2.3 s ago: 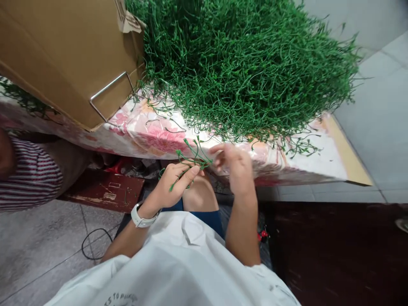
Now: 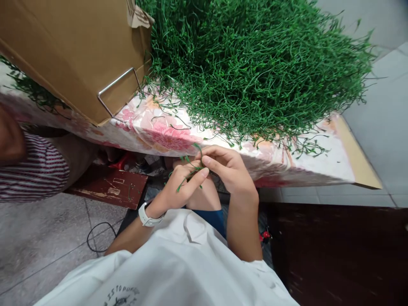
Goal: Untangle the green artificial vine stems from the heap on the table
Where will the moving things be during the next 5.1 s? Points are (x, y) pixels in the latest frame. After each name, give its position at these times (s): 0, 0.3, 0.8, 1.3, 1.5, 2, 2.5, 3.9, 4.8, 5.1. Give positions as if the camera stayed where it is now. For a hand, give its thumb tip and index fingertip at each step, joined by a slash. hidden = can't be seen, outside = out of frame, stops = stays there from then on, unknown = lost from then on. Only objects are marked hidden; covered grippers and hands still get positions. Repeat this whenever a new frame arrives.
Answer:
tangled bunch of green vine stems: (193, 166) (195, 173) (191, 183) (195, 168) (195, 167) (199, 177) (197, 172) (176, 180) (185, 199) (169, 189)
left hand: (210, 171)/(209, 182) (210, 174)/(205, 173) (209, 179)/(197, 189) (209, 172)/(203, 166) (202, 170)/(202, 168) (196, 177)/(201, 179) (199, 169)/(202, 170) (181, 150)/(184, 167) (191, 161)/(195, 169) (160, 138)/(169, 143)
right hand: (203, 158)/(202, 162) (258, 133)/(245, 144) (404, 117)/(352, 120) (253, 108)/(240, 104) (225, 133)/(216, 128) (305, 130)/(290, 146) (265, 119)/(260, 115) (225, 145)/(215, 144) (215, 163)/(214, 183) (284, 129)/(262, 150)

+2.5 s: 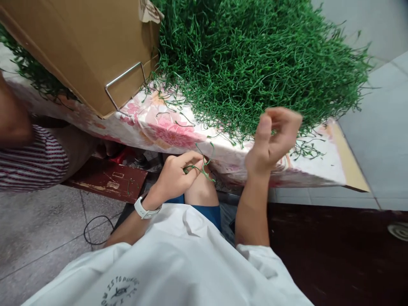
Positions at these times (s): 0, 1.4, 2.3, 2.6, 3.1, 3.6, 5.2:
tangled bunch of green vine stems: (200, 167) (180, 175) (189, 193) (173, 182) (186, 177) (170, 176) (172, 168)
left hand: (202, 165)/(205, 166) (186, 146)/(188, 162) (197, 155)/(200, 164) (166, 133)/(176, 138) (194, 142)/(198, 149) (151, 127)/(163, 131) (168, 125)/(173, 133)
right hand: (270, 118)/(265, 115) (229, 142)/(220, 141) (220, 158)/(216, 179) (288, 129)/(265, 148) (185, 167)/(193, 178) (285, 169)/(254, 183) (253, 115)/(255, 138)

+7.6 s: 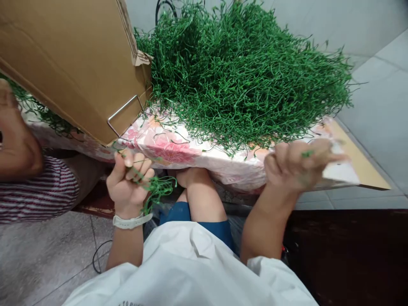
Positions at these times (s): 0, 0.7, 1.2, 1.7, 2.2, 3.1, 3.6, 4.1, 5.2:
tangled bunch of green vine stems: (156, 187) (184, 191) (187, 195) (172, 192) (168, 159) (199, 179) (200, 173) (165, 165) (164, 171)
green vine stem: hidden (200, 159) (200, 172) (250, 156) hidden hidden hidden hidden hidden
left hand: (117, 150)/(125, 171) (186, 158)/(182, 166) (188, 167)/(177, 172) (157, 145)/(157, 153) (166, 117)/(160, 110) (159, 133)/(193, 140) (196, 157)/(186, 158) (152, 143)/(151, 145) (146, 142)/(141, 149)
right hand: (337, 145)/(293, 155) (203, 173)/(183, 156) (213, 159)/(200, 175) (265, 146)/(246, 148) (243, 71)/(257, 53) (201, 167)/(201, 166) (224, 170)/(216, 177) (269, 145)/(268, 137) (258, 127)/(267, 112)

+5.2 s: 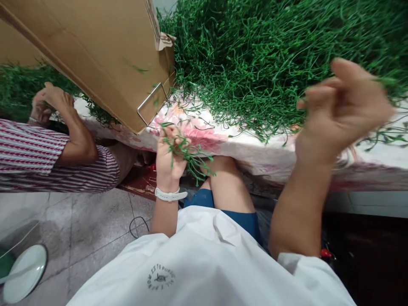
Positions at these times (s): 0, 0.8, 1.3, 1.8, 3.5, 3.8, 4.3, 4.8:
tangled bunch of green vine stems: (188, 156) (209, 159) (206, 163) (177, 157) (229, 174) (191, 161) (204, 172) (200, 166)
left hand: (171, 127)/(166, 133) (201, 137)/(196, 141) (200, 144)/(187, 147) (138, 129)/(136, 135) (225, 167)/(234, 170) (199, 151)/(201, 156) (214, 163)/(217, 170) (199, 158)/(206, 160)
right hand: (310, 97)/(328, 75) (217, 147)/(214, 149) (231, 175)/(234, 180) unknown

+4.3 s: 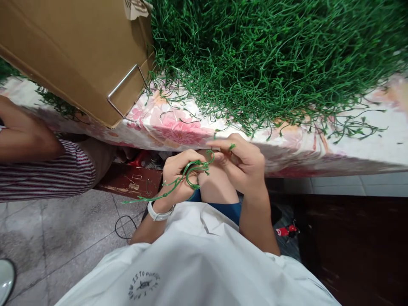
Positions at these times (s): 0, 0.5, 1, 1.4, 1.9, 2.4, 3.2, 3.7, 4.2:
tangled bunch of green vine stems: (191, 173) (186, 166) (129, 157) (173, 161) (181, 163) (164, 164) (182, 162) (201, 167) (149, 148)
green vine stem: hidden (237, 159) (319, 152) (226, 152) (219, 155) hidden hidden hidden hidden
left hand: (201, 162)/(204, 170) (185, 157)/(193, 159) (152, 139)/(155, 143) (193, 146)/(191, 156) (190, 149)/(191, 149) (174, 141)/(172, 147) (206, 150)/(198, 150) (204, 158)/(203, 166) (163, 141)/(161, 147)
right hand: (211, 156)/(207, 151) (232, 157)/(231, 166) (292, 138)/(283, 145) (218, 155)/(214, 155) (205, 159)/(210, 161) unknown

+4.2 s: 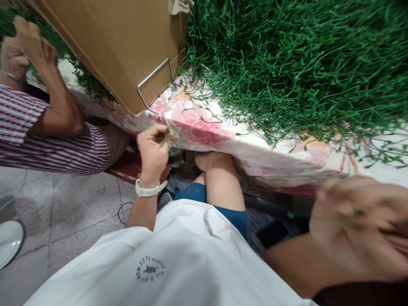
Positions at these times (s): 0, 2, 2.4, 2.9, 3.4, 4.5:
tangled bunch of green vine stems: (170, 138) (188, 168) (208, 170) (201, 171) (203, 176) (190, 159)
green vine sprigs: hidden hidden hidden (292, 189) (253, 191) (285, 190)
left hand: (184, 133)/(181, 139) (167, 118)/(185, 121) (174, 114)/(200, 122) (161, 120)/(180, 130) (163, 115)/(186, 131) (117, 115)/(148, 134)

